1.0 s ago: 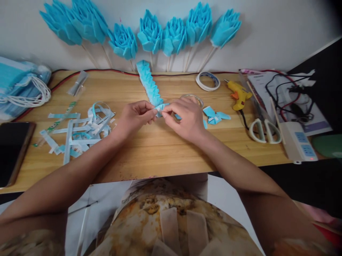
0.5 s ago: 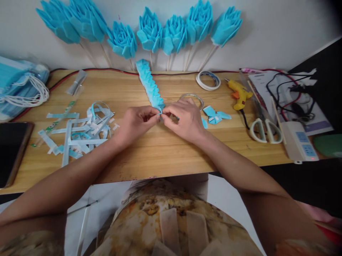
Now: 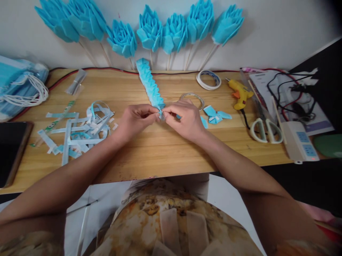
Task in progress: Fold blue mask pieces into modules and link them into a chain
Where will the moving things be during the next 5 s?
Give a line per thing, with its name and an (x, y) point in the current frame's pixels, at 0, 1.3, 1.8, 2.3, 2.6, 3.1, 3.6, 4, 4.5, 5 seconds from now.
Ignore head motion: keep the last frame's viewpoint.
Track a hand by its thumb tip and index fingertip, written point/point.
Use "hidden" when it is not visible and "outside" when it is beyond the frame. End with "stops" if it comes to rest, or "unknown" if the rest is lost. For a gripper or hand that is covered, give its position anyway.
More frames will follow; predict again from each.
small blue and white mask piece: (161, 112) (159, 105) (154, 102) (159, 107) (161, 109) (159, 114) (159, 115) (159, 117) (159, 119) (157, 117)
left hand: (159, 117)/(160, 119) (154, 101)/(151, 107) (150, 97)/(147, 105) (156, 104)/(154, 110) (157, 102)/(156, 111) (160, 107)/(156, 112) (157, 97)/(158, 117) (167, 115)/(160, 119) (161, 114)/(158, 115) (162, 111)/(157, 115)
right hand: (166, 113)/(163, 119) (165, 106)/(166, 105) (164, 107)/(157, 111) (165, 107)/(160, 97) (164, 108)/(160, 102) (162, 111)/(159, 106) (162, 109)/(168, 114) (161, 111)/(165, 116) (166, 114)/(160, 115) (166, 108)/(161, 108)

